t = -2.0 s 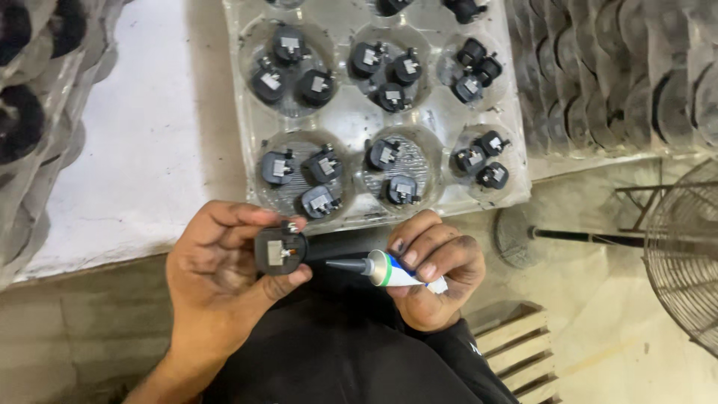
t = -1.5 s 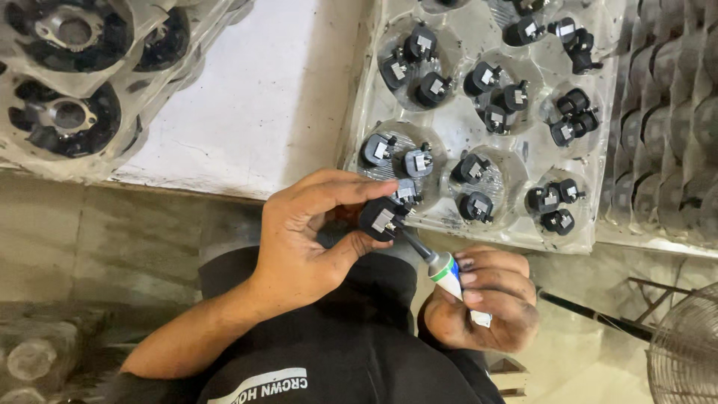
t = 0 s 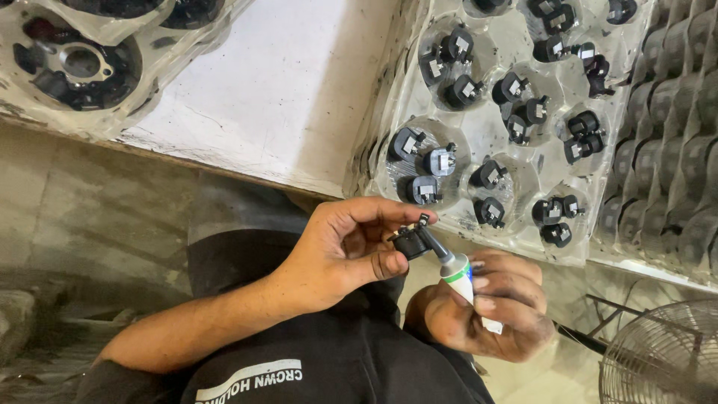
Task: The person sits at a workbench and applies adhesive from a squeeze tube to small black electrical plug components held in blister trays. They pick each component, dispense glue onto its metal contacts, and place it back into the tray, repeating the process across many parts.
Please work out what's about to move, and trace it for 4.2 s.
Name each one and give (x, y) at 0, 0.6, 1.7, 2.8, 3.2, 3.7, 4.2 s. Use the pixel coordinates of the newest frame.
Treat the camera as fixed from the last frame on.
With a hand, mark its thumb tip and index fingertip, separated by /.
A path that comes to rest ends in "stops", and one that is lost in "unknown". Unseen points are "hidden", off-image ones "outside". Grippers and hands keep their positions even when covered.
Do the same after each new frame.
white adhesive tube with nozzle: (458, 275) (450, 270) (583, 347) (579, 339) (498, 319) (481, 306) (480, 313)
black plug component: (412, 240) (401, 234) (518, 199) (512, 195) stops
black plug component: (546, 211) (546, 211) (546, 211) (528, 244) (459, 256) (443, 252) (437, 248)
left hand: (403, 260)/(417, 217) (390, 249)/(412, 220) (500, 213)/(501, 172) (514, 266)/(551, 259) (451, 272)/(475, 235) (424, 261)/(452, 229) (427, 263)/(446, 226)
right hand: (463, 278)/(489, 296) (452, 265)/(481, 286) (599, 362)/(606, 379) (584, 349)/(592, 361) (496, 328)/(517, 341) (487, 313)/(506, 322) (484, 325)/(503, 329)

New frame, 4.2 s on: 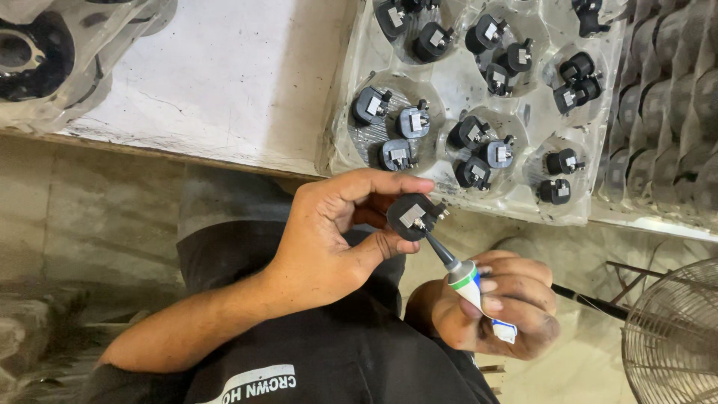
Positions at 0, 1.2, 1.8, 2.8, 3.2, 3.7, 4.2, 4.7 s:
white adhesive tube with nozzle: (466, 282) (457, 278) (602, 293) (606, 316) (613, 317) (541, 320) (495, 300) (480, 293)
black plug component: (412, 215) (405, 239) (518, 172) hidden hidden (537, 160) stops
black plug component: (554, 191) (554, 191) (554, 191) (572, 204) (579, 209) (491, 235) (444, 242) (435, 252)
left hand: (404, 233)/(419, 190) (392, 249)/(422, 223) (507, 191)/(534, 152) (547, 187)/(550, 183) (559, 200)/(583, 190) (503, 278)/(518, 227) (435, 268)/(446, 216) (417, 261)/(442, 235)
right hand: (469, 294)/(492, 297) (454, 287)/(486, 294) (609, 306)/(634, 324) (601, 325)/(620, 336) (602, 326)/(612, 336) (535, 332)/(555, 341) (496, 313)/(511, 316) (477, 294)/(496, 311)

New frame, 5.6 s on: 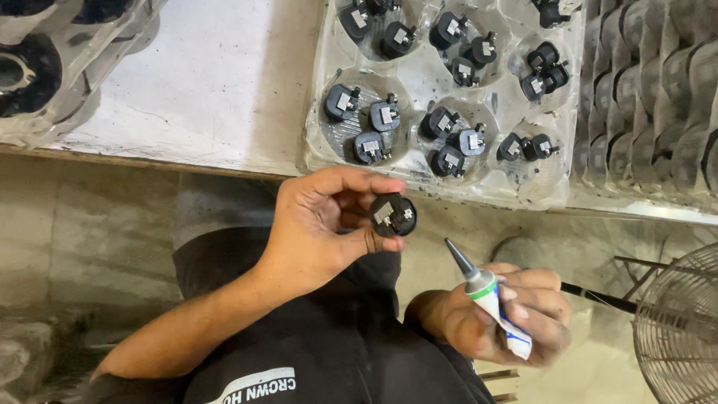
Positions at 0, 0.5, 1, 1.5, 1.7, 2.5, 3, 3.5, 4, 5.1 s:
white adhesive tube with nozzle: (485, 293) (439, 280) (437, 276) (436, 280) (435, 277) (567, 268) (545, 239) (553, 237) (563, 258) (536, 266)
black plug component: (393, 214) (391, 215) (392, 218) (393, 217) (397, 219) (495, 165) (533, 170) (537, 175) (528, 184) (528, 184)
black plug component: (538, 147) (538, 147) (538, 147) (538, 147) (538, 147) (538, 147) hidden hidden hidden (527, 184)
left hand: (393, 236)/(395, 190) (388, 224)/(400, 185) (383, 231)/(401, 189) (382, 233)/(399, 192) (399, 243)/(407, 194) (484, 185)/(509, 150) (520, 180)/(553, 155) (514, 185)/(551, 166) (508, 173)/(521, 172) (497, 209)/(533, 168)
right hand: (483, 312)/(511, 307) (436, 286)/(462, 291) (433, 278)/(455, 287) (435, 281)/(456, 291) (440, 276)/(457, 289) (571, 281)/(593, 280) (548, 245)/(566, 245) (572, 255)/(566, 247) (580, 272)/(583, 265) (534, 283)/(551, 278)

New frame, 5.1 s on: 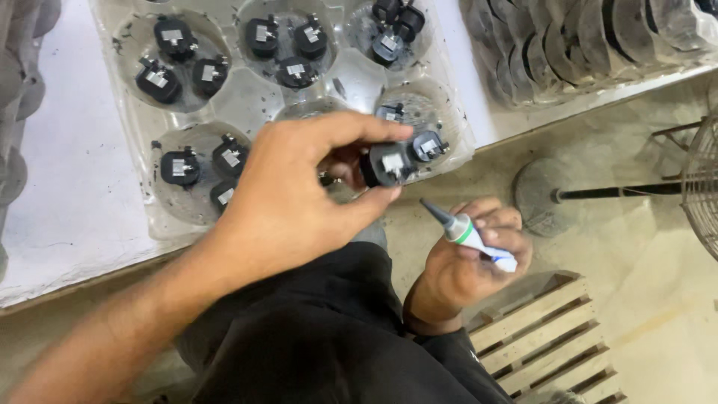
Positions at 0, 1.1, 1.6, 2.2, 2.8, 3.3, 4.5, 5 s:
white adhesive tube with nozzle: (464, 231) (344, 253) (329, 268) (324, 276) (312, 274) (311, 272) (556, 256) (539, 241)
black plug component: (386, 164) (254, 220) (254, 223) (248, 257) (253, 262) (231, 267) (438, 109) (425, 112)
left hand: (379, 198)/(393, 140) (264, 238)/(253, 192) (279, 242)/(261, 195) (259, 275)/(266, 223) (263, 279)/(279, 233) (242, 276)/(267, 234) (447, 131)/(416, 93) (405, 30)/(395, 27)
right hand: (466, 251)/(487, 236) (343, 300)/(377, 247) (326, 318)/(362, 266) (310, 291)/(357, 292) (312, 337)/(348, 281) (310, 311)/(344, 280) (567, 264)/(593, 267) (537, 247)/(571, 253)

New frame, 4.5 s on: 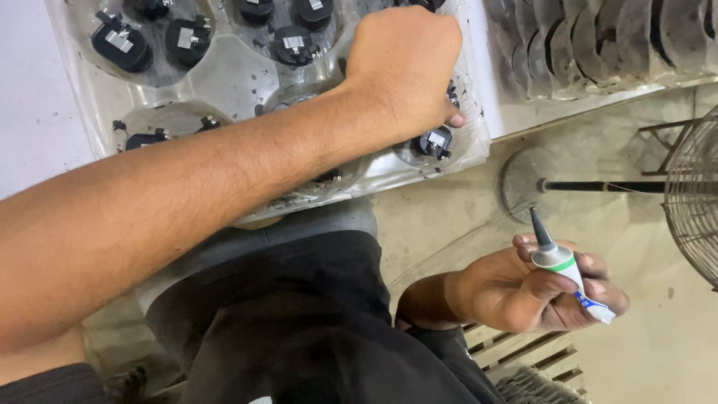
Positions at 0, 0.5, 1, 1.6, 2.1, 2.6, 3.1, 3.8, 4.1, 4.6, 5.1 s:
white adhesive tube with nozzle: (560, 266) (544, 248) (517, 243) (361, 295) (317, 298) (309, 287) (301, 291) (310, 257) (282, 276) (284, 282) (289, 288)
black plug component: hidden (402, 28) (345, 97) (228, 240) (186, 269) (168, 279) (162, 273) (147, 293) (139, 300) (142, 310) (116, 326)
left hand: (456, 121)/(426, 75) outside unknown
right hand: (572, 276)/(596, 280) (541, 255)/(575, 263) (515, 257)/(545, 263) (341, 301)/(377, 315) (307, 312)/(346, 301) (301, 284)/(338, 289) (293, 300)/(328, 294) (308, 273)/(347, 238) (269, 295)/(318, 270) (278, 282)/(308, 284) (288, 290)/(309, 291)

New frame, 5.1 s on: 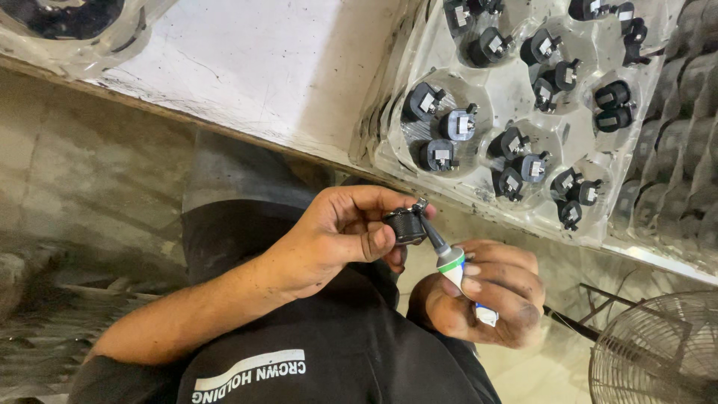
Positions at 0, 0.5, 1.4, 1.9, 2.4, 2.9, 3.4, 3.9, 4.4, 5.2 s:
white adhesive tube with nozzle: (452, 266) (550, 309) (558, 306) (560, 297) (567, 290) (482, 281) (452, 261) (451, 260) (442, 263) (456, 259)
black plug component: (405, 226) (505, 194) (587, 133) (597, 127) stops
black plug component: (611, 95) (611, 95) hidden hidden hidden (411, 196) (408, 197) (408, 199) (407, 205) (410, 225)
left hand: (390, 233)/(416, 210) (445, 210)/(467, 161) (543, 121)/(580, 125) unknown
right hand: (451, 267)/(474, 277) (557, 327)/(581, 328) (564, 317)/(575, 326) (555, 303)/(577, 320) (557, 299)/(569, 307) (473, 283)/(499, 295) (441, 252)/(474, 271) (442, 249)/(473, 266) (440, 265)/(467, 270) (457, 247)/(482, 269)

